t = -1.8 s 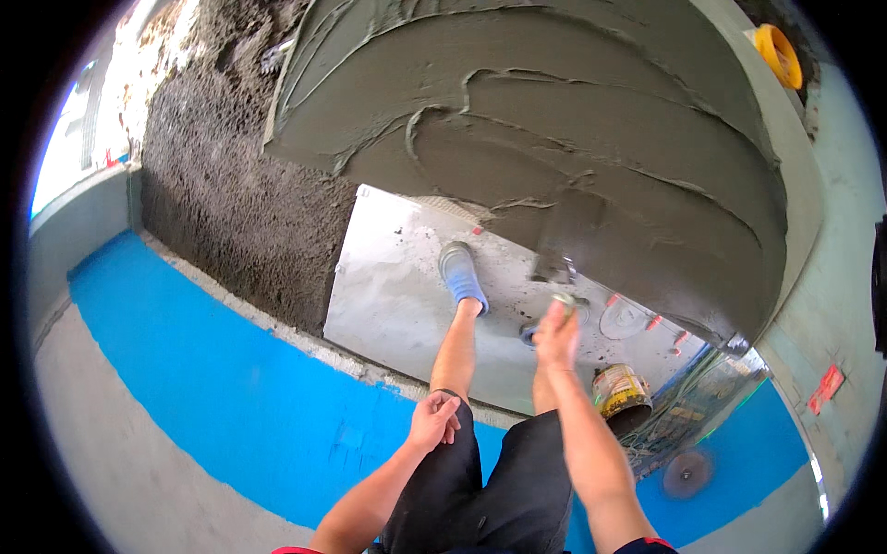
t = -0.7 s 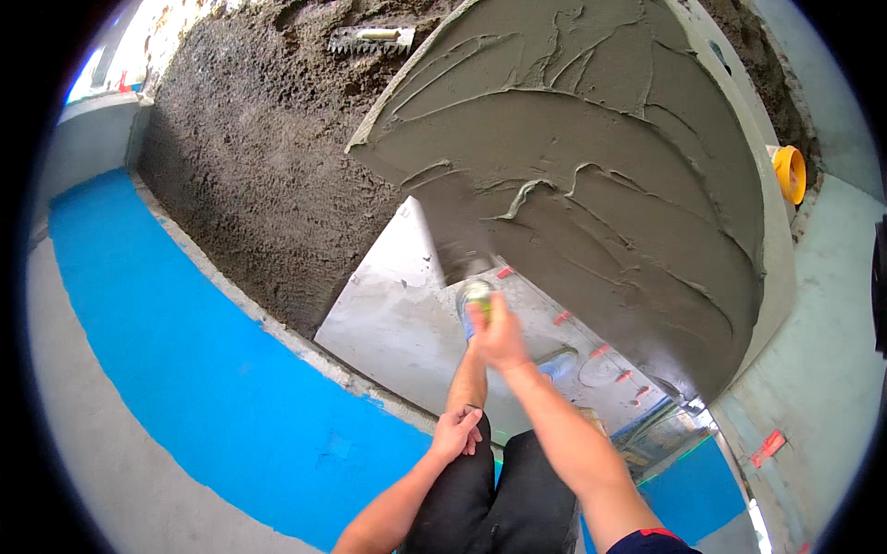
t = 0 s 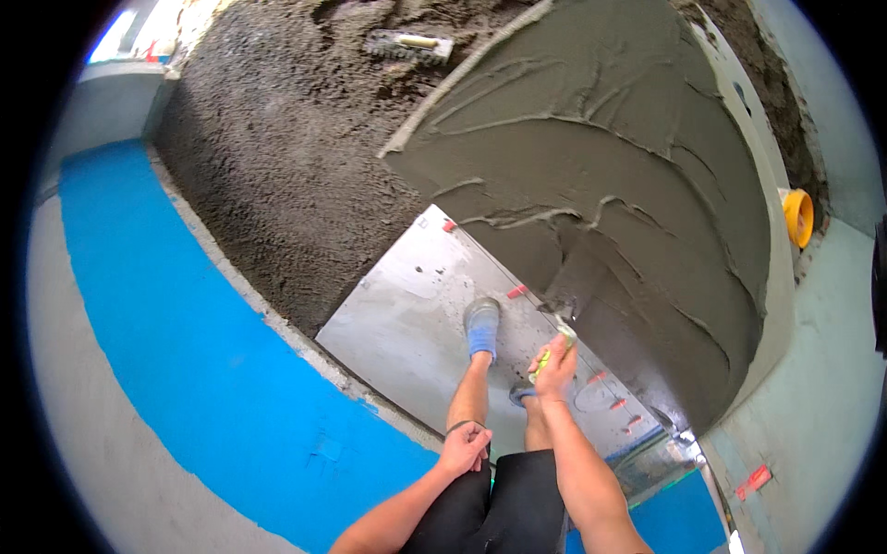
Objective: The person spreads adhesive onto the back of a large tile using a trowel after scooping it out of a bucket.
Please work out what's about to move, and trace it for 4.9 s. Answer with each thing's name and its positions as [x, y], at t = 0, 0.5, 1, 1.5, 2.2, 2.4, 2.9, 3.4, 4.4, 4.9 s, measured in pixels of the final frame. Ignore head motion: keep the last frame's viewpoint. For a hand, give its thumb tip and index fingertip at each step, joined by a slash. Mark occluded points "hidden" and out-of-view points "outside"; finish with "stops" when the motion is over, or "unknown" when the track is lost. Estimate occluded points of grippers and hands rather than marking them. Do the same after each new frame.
flat trowel with yellow-green handle: [568, 302] [395, 223] [471, 176] [527, 153] [731, 274] [744, 309] [750, 368] [725, 357] [702, 419] [750, 372]
left hand: [491, 431]/[488, 439] [492, 429]/[490, 439] [496, 429]/[494, 439] [489, 428]/[489, 436] [484, 412]/[482, 420] [500, 418]/[501, 427] [514, 412]/[509, 427] [509, 409]/[502, 419] [507, 394]/[499, 404] [524, 395]/[518, 408]
right hand: [549, 337]/[542, 341] [414, 256]/[430, 260] [495, 214]/[518, 209] [521, 192]/[541, 204] [719, 295]/[719, 307] [733, 327]/[729, 338] [743, 378]/[731, 385] [722, 375]/[707, 378] [702, 425]/[695, 412] [749, 381]/[742, 368]

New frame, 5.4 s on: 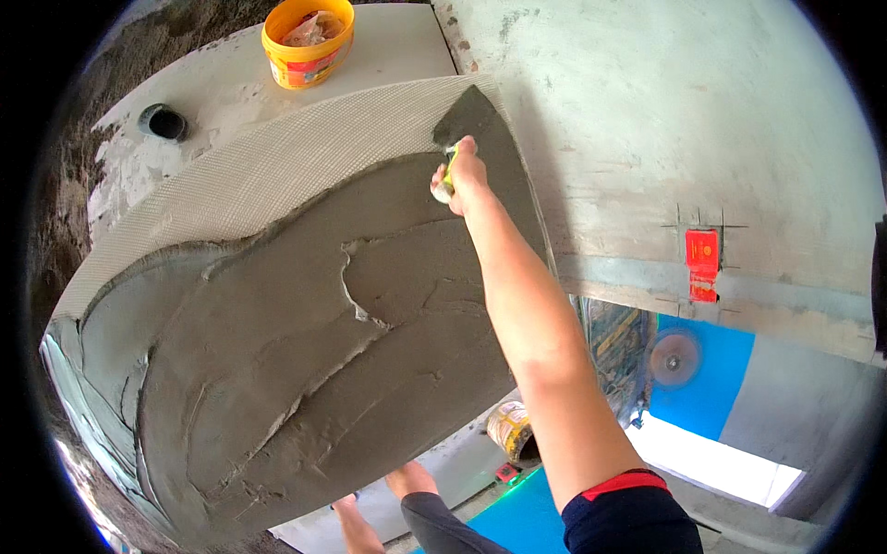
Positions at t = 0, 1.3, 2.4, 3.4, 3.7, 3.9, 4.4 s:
flat trowel with yellow-green handle: [462, 134] [545, 132] [414, 155] [284, 122] [281, 206] [376, 99] [410, 146]
left hand: [345, 523]/[356, 529] outside outside outside outside outside outside
right hand: [467, 144]/[449, 163] [539, 150]/[546, 167] [441, 181]/[465, 180] [317, 117]/[316, 144] [329, 212]/[341, 194] [406, 108]/[410, 116] [434, 153]/[434, 181]

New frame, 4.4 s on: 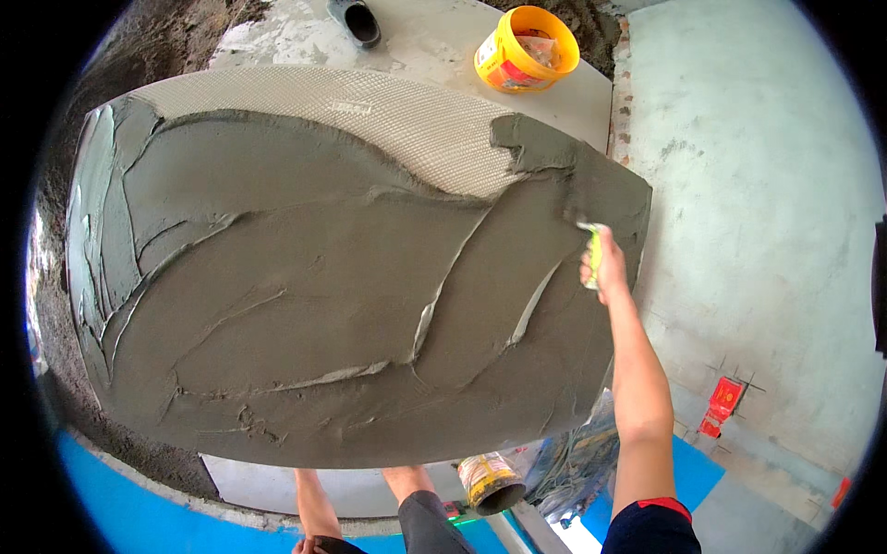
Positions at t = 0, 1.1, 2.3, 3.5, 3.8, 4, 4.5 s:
flat trowel with yellow-green handle: [588, 211] [511, 186] [599, 153] [252, 138] [134, 230] [149, 325] [216, 93]
right hand: [604, 228]/[588, 247] [528, 218]/[538, 230] [592, 171]/[605, 184] [267, 158]/[275, 184] [146, 243]/[167, 256] [161, 337]/[187, 319] [218, 113]/[255, 117]

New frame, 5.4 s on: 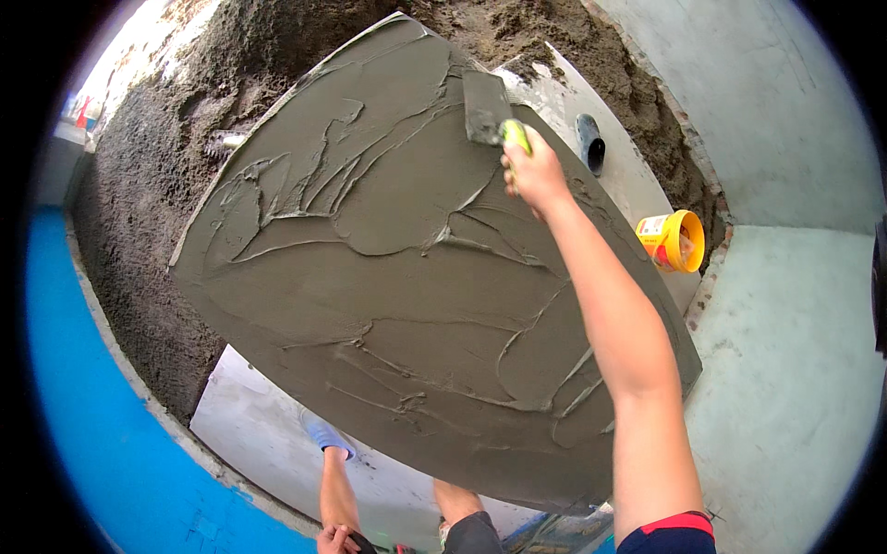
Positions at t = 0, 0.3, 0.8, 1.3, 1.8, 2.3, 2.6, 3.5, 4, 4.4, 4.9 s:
flat trowel with yellow-green handle: [491, 116] [539, 102] [553, 136] [331, 186] [637, 357] [660, 417] [644, 433] [290, 199] [366, 291] [592, 437] [577, 486]
left hand: [341, 527]/[351, 534] [342, 529]/[349, 537] [329, 529]/[336, 537] [322, 526]/[327, 532] [320, 520]/[326, 529] [328, 517]/[330, 528] [320, 519]/[325, 529] [289, 517]/[294, 524] [289, 515]/[295, 525] [298, 512]/[301, 522] [305, 518]/[307, 527]
right hand: [510, 144]/[513, 133] [549, 117]/[548, 126] [570, 167]/[567, 180] [349, 208]/[378, 214] [633, 379]/[627, 391] [663, 427]/[647, 435] [645, 449]/[630, 455] [294, 236]/[320, 253] [351, 339]/[375, 346] [569, 456]/[565, 465] [573, 504]/[555, 509]

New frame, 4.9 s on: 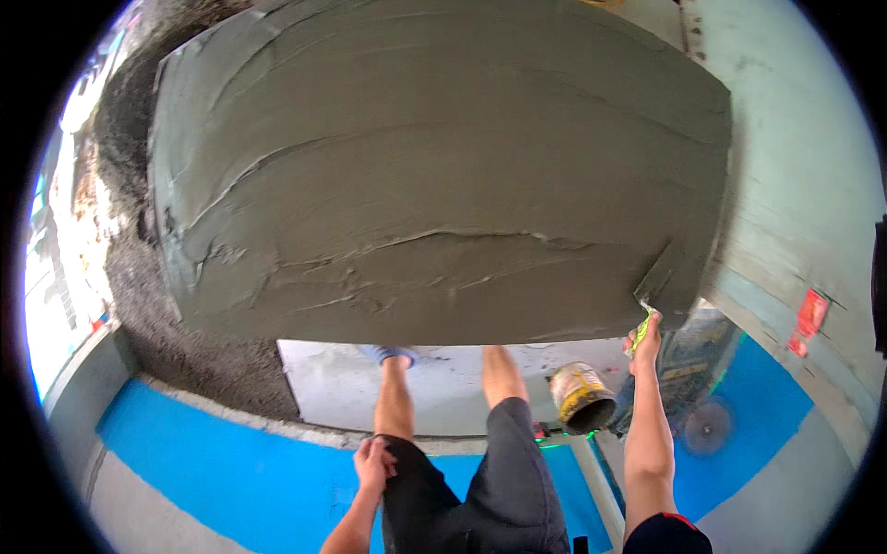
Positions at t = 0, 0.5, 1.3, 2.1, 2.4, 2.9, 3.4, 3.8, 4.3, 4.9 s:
flat trowel with yellow-green handle: [653, 288] [314, 277] [412, 303] [663, 317] [586, 291] [244, 280] [217, 215] [531, 227] [233, 276] [196, 153]
left hand: [379, 438]/[387, 446] [370, 444]/[377, 454] [373, 449]/[383, 456] [383, 453]/[387, 459] [384, 442]/[387, 446] [363, 441]/[371, 448] stops
right hand: [656, 313]/[640, 325] [315, 321]/[337, 323] [406, 358]/[425, 353] [664, 337]/[649, 343] [586, 326]/[571, 337] [249, 319]/[274, 320] [240, 242]/[253, 221] [528, 236]/[518, 254] [250, 298]/[275, 296] [213, 165]/[227, 139]

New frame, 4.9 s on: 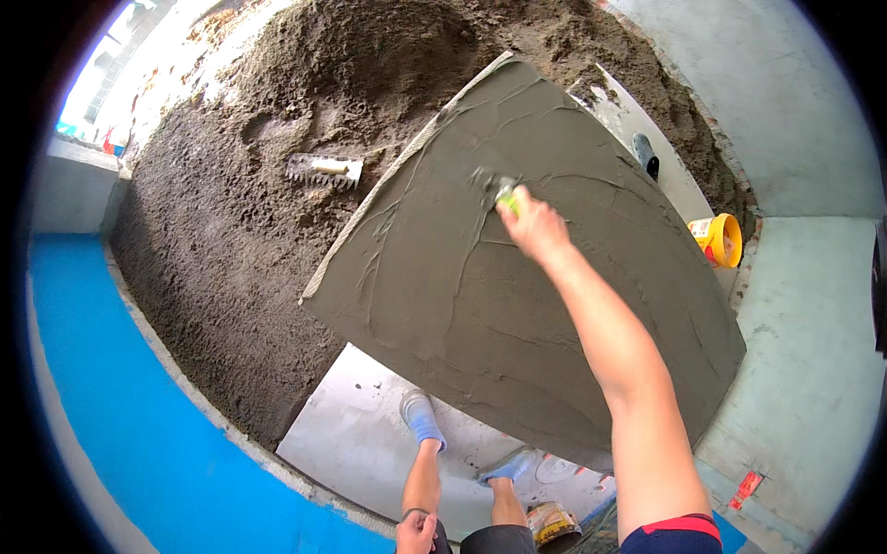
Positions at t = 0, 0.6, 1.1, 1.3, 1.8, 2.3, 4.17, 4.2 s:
flat trowel with yellow-green handle: [485, 176] [664, 281] [528, 120] [502, 143] [557, 151] [367, 150] outside outside
right hand: [503, 209]/[522, 201] [670, 285]/[654, 294] [550, 130]/[544, 149] [528, 154]/[534, 173] [567, 177]/[583, 184] [383, 155]/[398, 163] outside outside

